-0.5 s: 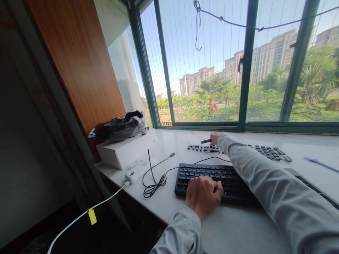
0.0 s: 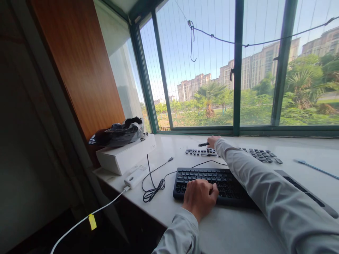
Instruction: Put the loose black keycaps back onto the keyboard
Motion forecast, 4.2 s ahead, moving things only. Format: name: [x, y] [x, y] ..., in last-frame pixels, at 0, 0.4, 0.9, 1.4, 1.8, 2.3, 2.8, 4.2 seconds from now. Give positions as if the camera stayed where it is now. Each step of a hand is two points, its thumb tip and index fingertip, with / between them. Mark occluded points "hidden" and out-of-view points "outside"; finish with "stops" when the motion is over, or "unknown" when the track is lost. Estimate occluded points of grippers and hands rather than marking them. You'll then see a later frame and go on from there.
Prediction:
black stick-shaped keycap tool: [204, 145] [203, 144] [203, 143] [199, 142] [211, 156] [224, 153] [221, 156] [208, 157]
left hand: [216, 185]/[214, 195] [216, 185]/[213, 195] [215, 184]/[213, 193] [213, 182]/[209, 190] [204, 177]/[202, 183] [198, 178]/[203, 178] [198, 179]/[202, 179] [196, 179]/[200, 178]

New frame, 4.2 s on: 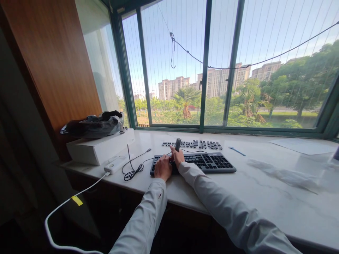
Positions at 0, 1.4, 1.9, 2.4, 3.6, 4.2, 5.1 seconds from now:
black stick-shaped keycap tool: [178, 145] [179, 146] [178, 146] [177, 146] [179, 144] [167, 157] [170, 155]
left hand: [168, 162]/[172, 161] [171, 161]/[171, 160] [171, 162]/[171, 161] [172, 161]/[172, 160] [169, 156]/[170, 159] [160, 161]/[164, 155] [164, 156]/[166, 153]

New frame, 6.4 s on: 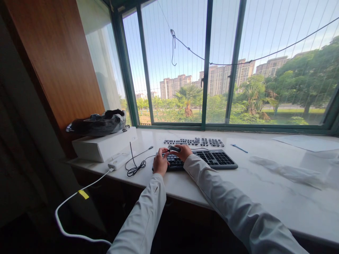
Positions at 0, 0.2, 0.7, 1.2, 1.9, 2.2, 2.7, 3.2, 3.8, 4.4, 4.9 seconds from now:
black stick-shaped keycap tool: [174, 148] [175, 149] [175, 151] [174, 151] [172, 152] [171, 153] [171, 153] [171, 153] [173, 152] [182, 136] [181, 134]
left hand: [167, 152]/[167, 151] [167, 152]/[167, 151] [168, 153]/[168, 150] [167, 153]/[168, 151] [166, 155]/[168, 151] [166, 156]/[167, 151] [165, 156]/[168, 150] [164, 156]/[168, 150] [166, 153]/[168, 151] [177, 156]/[175, 162] [177, 157]/[176, 163]
right hand: [170, 152]/[173, 150] [170, 152]/[173, 150] [171, 152]/[173, 149] [171, 153]/[172, 150] [172, 153]/[170, 148] [173, 154]/[170, 148] [173, 154]/[170, 148] [174, 154]/[170, 148] [176, 152]/[173, 148] [181, 141]/[184, 140] [182, 138]/[185, 137]

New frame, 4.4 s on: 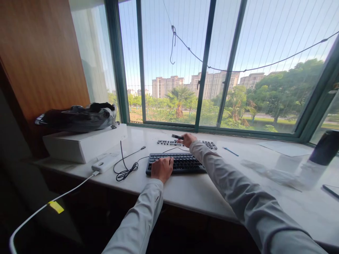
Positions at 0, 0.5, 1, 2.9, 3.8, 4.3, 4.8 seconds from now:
black stick-shaped keycap tool: [177, 137] [175, 135] [172, 136] [181, 128] hidden hidden [172, 143]
left hand: [174, 158]/[170, 164] [173, 159]/[171, 165] [173, 160]/[172, 165] [165, 154]/[164, 159] [165, 157]/[164, 160] stops
right hand: [176, 142]/[179, 141] [176, 139]/[179, 138] [173, 139]/[175, 138] [174, 129]/[171, 135] unknown

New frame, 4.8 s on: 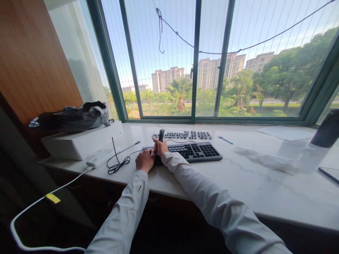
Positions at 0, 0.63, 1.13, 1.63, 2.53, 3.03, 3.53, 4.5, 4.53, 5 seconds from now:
black stick-shaped keycap tool: [162, 135] [166, 135] [169, 134] [167, 135] [163, 135] [165, 135] [164, 135] [159, 138] stops
right hand: [153, 138]/[156, 145] [157, 136]/[162, 142] [161, 134]/[165, 142] [158, 135]/[163, 142] [155, 137]/[160, 143] [157, 137]/[162, 142] [155, 138]/[159, 145] [151, 143]/[156, 147] stops

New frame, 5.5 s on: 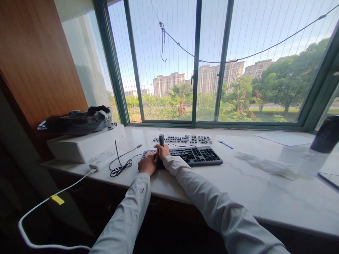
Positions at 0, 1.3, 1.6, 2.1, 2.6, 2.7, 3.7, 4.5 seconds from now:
black stick-shaped keycap tool: [162, 140] [160, 141] [158, 143] [157, 149] [156, 153] stops
left hand: [157, 157]/[157, 157] [156, 157]/[157, 157] [156, 156]/[157, 157] [150, 151]/[151, 151] [148, 152]/[151, 148] [149, 151]/[150, 148] [150, 154]/[152, 149] [149, 155]/[153, 150]
right hand: [155, 145]/[156, 151] [153, 147]/[157, 152] [152, 149]/[156, 153] [156, 150]/[158, 152] [157, 152]/[154, 147] stops

